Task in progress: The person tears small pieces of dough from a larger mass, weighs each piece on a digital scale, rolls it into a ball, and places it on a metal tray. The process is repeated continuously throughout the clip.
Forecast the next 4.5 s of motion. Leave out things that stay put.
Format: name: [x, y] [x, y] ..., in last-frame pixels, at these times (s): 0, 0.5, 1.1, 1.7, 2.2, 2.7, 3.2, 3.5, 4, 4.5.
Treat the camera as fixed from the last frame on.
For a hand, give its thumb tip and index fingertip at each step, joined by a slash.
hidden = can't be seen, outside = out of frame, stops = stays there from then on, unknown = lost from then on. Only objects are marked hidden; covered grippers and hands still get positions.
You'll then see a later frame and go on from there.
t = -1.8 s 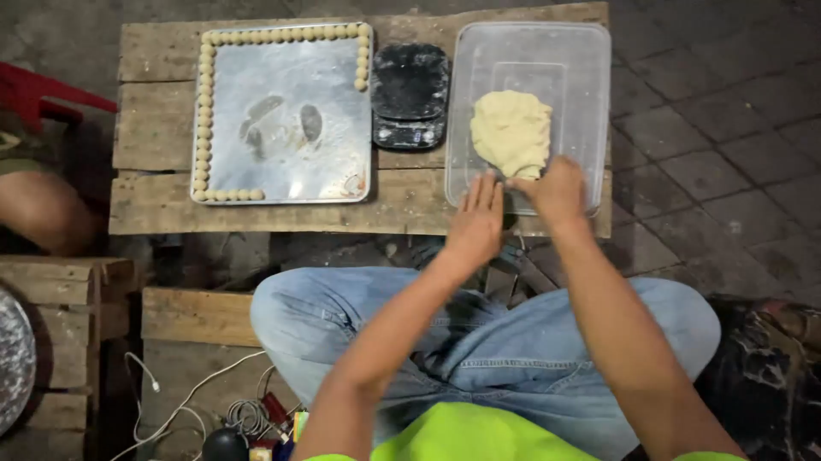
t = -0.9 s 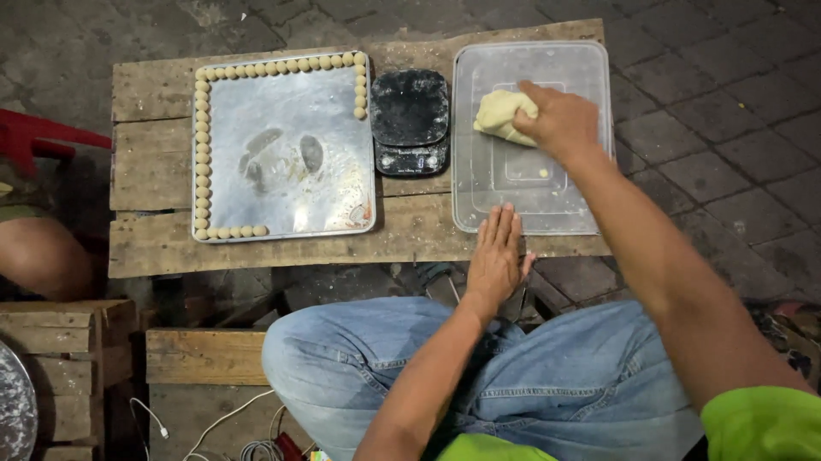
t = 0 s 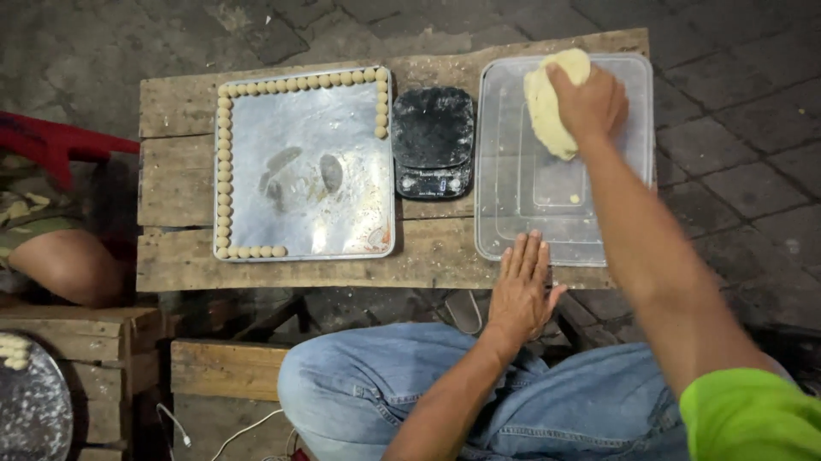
large pale yellow dough mass: [555, 102] [563, 149] [556, 118] [560, 138] [560, 150] [554, 132] [546, 174] [540, 158] [537, 159] [554, 186]
left hand: [565, 286]/[546, 242] [567, 291]/[544, 245] [566, 293]/[547, 245] [567, 289]/[547, 246] [563, 289]/[546, 246] [565, 287]/[548, 244] [563, 291]/[546, 245] [562, 290]/[545, 245] [563, 287]/[544, 245] [518, 245]/[522, 231]
right hand: [550, 67]/[574, 83] [552, 167]/[598, 143] [526, 128]/[562, 90] [530, 166]/[583, 121] [530, 181]/[549, 126] [543, 126]/[572, 103] [528, 175]/[568, 154] [508, 177]/[534, 141] [525, 156]/[554, 133] [563, 211]/[582, 165]

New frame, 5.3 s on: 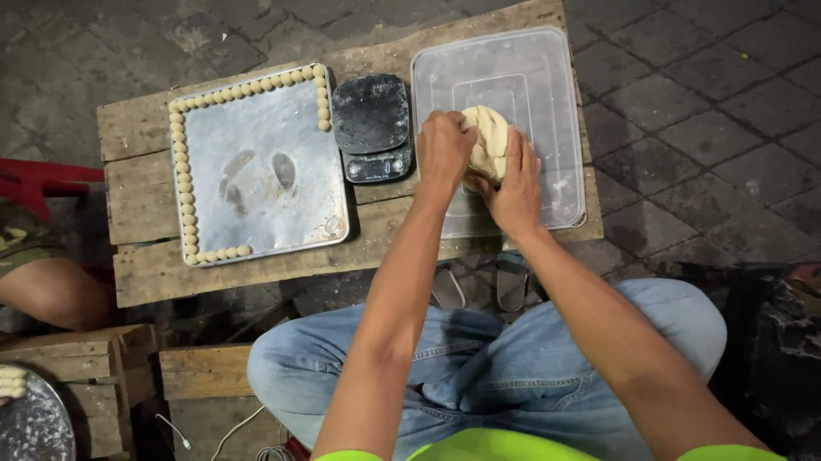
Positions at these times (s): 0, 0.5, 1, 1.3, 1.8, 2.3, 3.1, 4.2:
small dough piece: hidden [466, 158] [452, 145] [457, 146] [380, 117] [370, 115] [370, 115] [432, 171]
left hand: [474, 130]/[464, 121] [476, 161]/[468, 156] [458, 149]/[455, 140] [467, 149]/[460, 141] [385, 119]/[367, 106] [417, 177]/[407, 160] [441, 192]/[435, 185] [428, 171]/[420, 158]
right hand: [474, 179]/[512, 130] [485, 187]/[512, 130] [466, 171]/[482, 106] [464, 154]/[452, 134] [467, 139]/[490, 91] [481, 129]/[495, 96] [478, 142]/[481, 114] [431, 170]/[433, 156]

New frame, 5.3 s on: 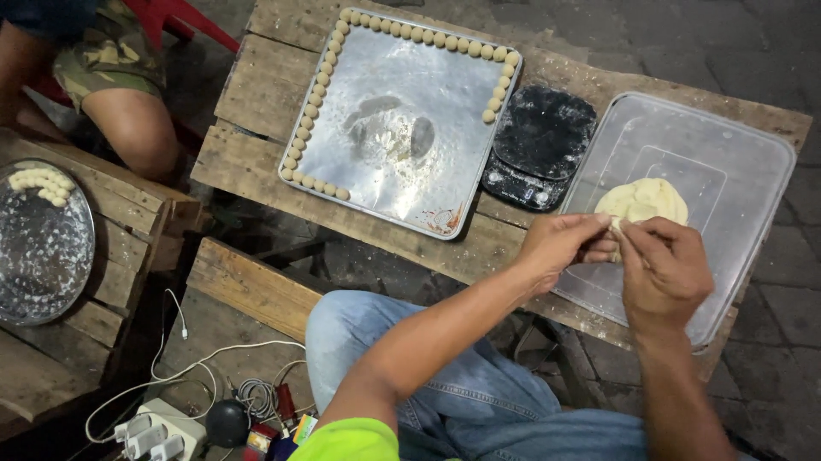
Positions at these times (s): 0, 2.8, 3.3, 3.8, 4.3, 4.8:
left hand: [610, 224]/[614, 222] [643, 228]/[668, 213] [585, 263]/[589, 255] [350, 192]/[355, 177] [356, 202]/[358, 198] [353, 201]/[363, 202]
right hand: [623, 228]/[629, 222] [619, 296]/[642, 255] [661, 265]/[693, 200] [686, 231]/[697, 195] [682, 226]/[693, 195] [689, 221]/[703, 198]

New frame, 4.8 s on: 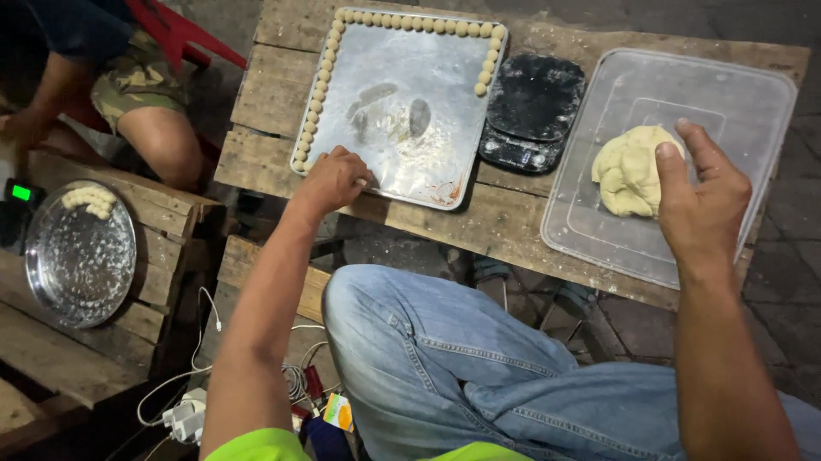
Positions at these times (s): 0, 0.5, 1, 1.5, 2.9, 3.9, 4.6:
small dough piece: hidden hidden [634, 174] [640, 178] [535, 105] stops
left hand: [358, 181]/[367, 182] [481, 204]/[489, 165] [624, 224]/[645, 160] [615, 226]/[638, 161] [568, 201]/[560, 183] [563, 244]/[571, 239] [573, 246]/[575, 236]
right hand: [667, 146]/[680, 124] [653, 181]/[682, 158] [638, 178]/[648, 165] [661, 170]/[668, 160] [696, 184]/[715, 168] [651, 194]/[686, 171] [655, 188]/[687, 164]

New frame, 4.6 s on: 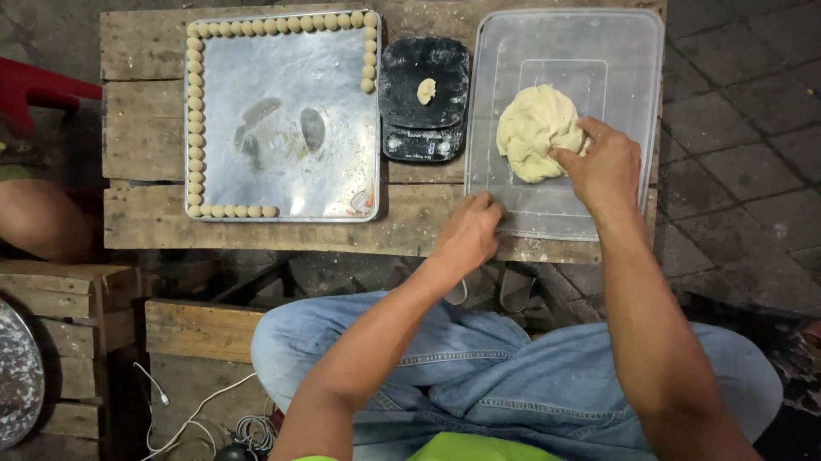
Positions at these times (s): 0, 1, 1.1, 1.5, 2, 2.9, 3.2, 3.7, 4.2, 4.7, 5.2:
small dough piece: [426, 91] [470, 118] [489, 145] [489, 165] [497, 155] [492, 163] [492, 158] [507, 156] [480, 167] hidden hidden
left hand: [498, 227]/[498, 216] [469, 122]/[465, 113] [490, 149]/[487, 140] [484, 169]/[477, 153] [492, 162]/[488, 143] [488, 163]/[496, 158] [482, 161]/[483, 138] [490, 160]/[500, 157] [480, 153]/[496, 146] [526, 195]/[548, 191] [456, 143]/[504, 108]
right hand: [559, 153]/[583, 122] [528, 148]/[543, 120] [514, 155]/[527, 127] [504, 164]/[502, 156] [505, 158]/[509, 144] [495, 162]/[499, 151] [496, 161]/[501, 143] [517, 162]/[521, 148] [486, 178]/[489, 152] [551, 186]/[515, 140] [465, 223]/[471, 171]

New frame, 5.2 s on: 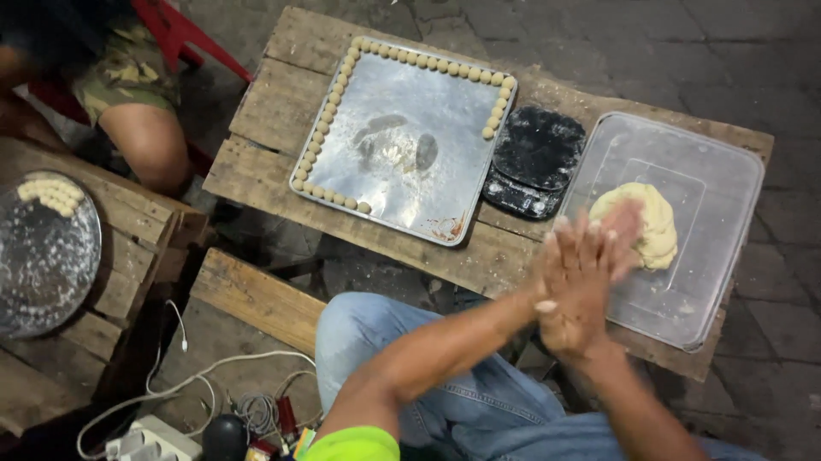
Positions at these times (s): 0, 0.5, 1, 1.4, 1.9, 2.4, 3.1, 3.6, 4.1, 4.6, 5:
small dough piece: hidden hidden hidden hidden hidden hidden [374, 215] [443, 239] [543, 272] [589, 289] [566, 260]
left hand: [575, 206]/[625, 193] [622, 270]/[639, 264] [581, 225]/[605, 221] [519, 256]/[526, 252] [383, 208]/[385, 189] [374, 216]/[380, 210] [338, 204]/[361, 174] [373, 212]/[375, 213] [538, 279]/[544, 256] [595, 299]/[595, 275] [573, 267]/[567, 252]
right hand: [562, 277]/[581, 234] [587, 277]/[621, 221] [583, 277]/[618, 226] [654, 280]/[696, 221] [657, 298]/[671, 269] [641, 303]/[654, 277] [638, 302]/[654, 277] [620, 302]/[631, 278] [567, 291]/[575, 272] [587, 290]/[594, 280] [672, 260]/[677, 259]

